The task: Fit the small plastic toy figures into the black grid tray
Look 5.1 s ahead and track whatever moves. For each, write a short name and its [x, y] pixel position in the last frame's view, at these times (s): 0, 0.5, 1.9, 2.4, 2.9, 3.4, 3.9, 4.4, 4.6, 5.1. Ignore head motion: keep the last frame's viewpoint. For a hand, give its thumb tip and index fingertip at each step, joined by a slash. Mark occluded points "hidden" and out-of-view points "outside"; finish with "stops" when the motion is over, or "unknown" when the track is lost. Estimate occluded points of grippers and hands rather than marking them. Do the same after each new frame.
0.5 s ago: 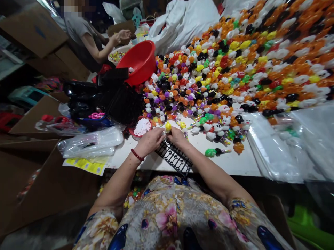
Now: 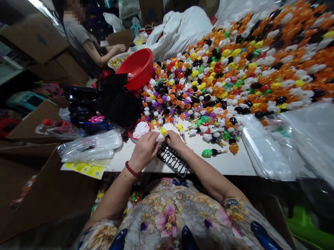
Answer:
black grid tray: [173, 159] [174, 154] [173, 149] [171, 147] [177, 147] [175, 147] [173, 147] [177, 147] stops
green toy figure: [207, 153] [207, 153] [209, 155] [183, 136] [165, 135] [167, 134] stops
left hand: [160, 141]/[162, 135] [163, 164]/[168, 159] [168, 159]/[171, 156] [170, 158]/[172, 156] [170, 159]/[172, 156] [170, 158]/[172, 156] [169, 159]/[173, 155] [169, 159]/[173, 156] [169, 160]/[172, 158] [169, 160]/[173, 159]
right hand: [166, 138]/[163, 136] [183, 137]/[183, 136] [216, 151]/[210, 146] [177, 143]/[178, 143] [164, 140]/[165, 141] [165, 141]/[164, 140] [221, 143]/[219, 141] [165, 147]/[166, 147] stops

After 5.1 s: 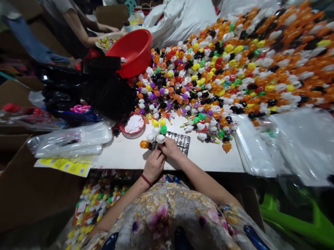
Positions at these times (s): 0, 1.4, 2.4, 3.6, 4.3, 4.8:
black grid tray: [173, 143] [170, 140] [169, 140] [171, 139] [170, 140] [166, 141]
white ghost toy: [202, 137] [165, 145] [155, 146] [158, 147] stops
white ghost toy: hidden [191, 139] [191, 139] [174, 143] [162, 146] [159, 150]
left hand: [164, 156]/[167, 156] [160, 154]/[161, 150] [159, 153]/[161, 150] [164, 156]/[166, 152] [164, 157]/[168, 153] [161, 157]/[164, 152]
right hand: [159, 143]/[158, 144] [161, 147]/[162, 147] [158, 149]/[155, 148] [165, 148]/[166, 149] [162, 150]/[160, 150] [210, 137]/[206, 136]

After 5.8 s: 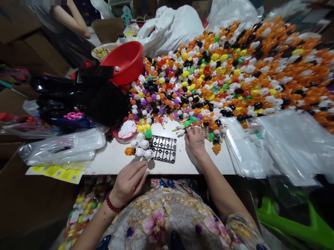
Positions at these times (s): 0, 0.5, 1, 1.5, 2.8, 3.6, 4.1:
small white skull toy: [181, 133] [175, 134] [169, 135] [169, 137] hidden [163, 142] [154, 144]
left hand: [146, 172]/[152, 167] [150, 157]/[154, 147] [151, 155]/[155, 146] [149, 156]/[153, 148] [150, 154]/[156, 144] stops
right hand: [187, 134]/[185, 131] [182, 125]/[177, 120] [169, 140]/[166, 135] [167, 136]/[167, 133] [166, 145]/[162, 140] [159, 148]/[158, 147] [153, 150]/[150, 148]

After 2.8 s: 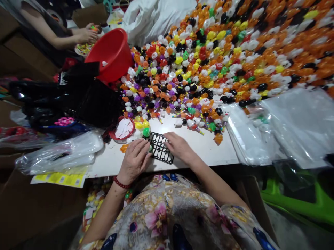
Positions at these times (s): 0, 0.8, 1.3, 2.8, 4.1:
small white skull toy: hidden [161, 138] [152, 141] hidden hidden
small white toy figure: [178, 122] [178, 122] [178, 122] [172, 134] hidden
right hand: [164, 142]/[160, 137] [157, 145]/[157, 143] [152, 147]/[149, 145] [180, 134]/[177, 134] [184, 123]/[181, 121]

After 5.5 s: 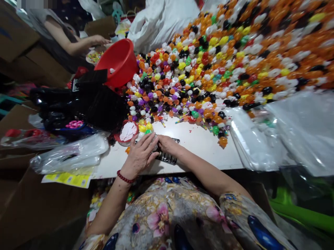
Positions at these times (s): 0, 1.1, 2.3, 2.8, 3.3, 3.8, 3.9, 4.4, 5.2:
small green and orange toy: [195, 115] [173, 128] [158, 137] hidden hidden hidden hidden hidden hidden
orange and purple toy: hidden hidden hidden [185, 119] [167, 121] [160, 127] [160, 128] [159, 128] [156, 125]
left hand: [157, 151]/[160, 138] [155, 144]/[158, 132] [158, 143]/[159, 129] [158, 143]/[159, 131] [158, 144]/[159, 130] [159, 144]/[159, 127] [159, 144]/[158, 127] [159, 144]/[159, 127] [165, 157]/[170, 140]
right hand: [157, 143]/[153, 143] [183, 126]/[181, 126] [171, 127]/[169, 123] [196, 118]/[196, 118] [160, 134]/[161, 132] [160, 136]/[157, 133] [161, 136]/[157, 132] [160, 136]/[156, 135] [168, 138]/[165, 132]

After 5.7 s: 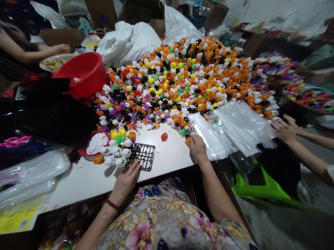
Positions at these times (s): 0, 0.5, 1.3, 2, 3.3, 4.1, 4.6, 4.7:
black grid tray: [138, 156] [135, 148] stops
red toy piece: [164, 137] [164, 137] [164, 137] [164, 137] [164, 137] [162, 145] [161, 152] [161, 153]
orange pumpkin toy: hidden hidden [147, 148] [134, 153] [132, 154] [132, 154] hidden hidden
left hand: [131, 174]/[142, 163] [136, 166]/[141, 158] [135, 166]/[136, 159] [135, 167]/[138, 160] [134, 169]/[137, 160] [130, 156]/[133, 142] [133, 156]/[137, 146] [133, 156]/[136, 147]
right hand: [191, 138]/[187, 135] [171, 134]/[173, 136] [139, 155]/[142, 155] [135, 158]/[134, 158] [173, 134]/[171, 135] [134, 145]/[128, 146] [157, 141]/[153, 137] [162, 146]/[160, 142]

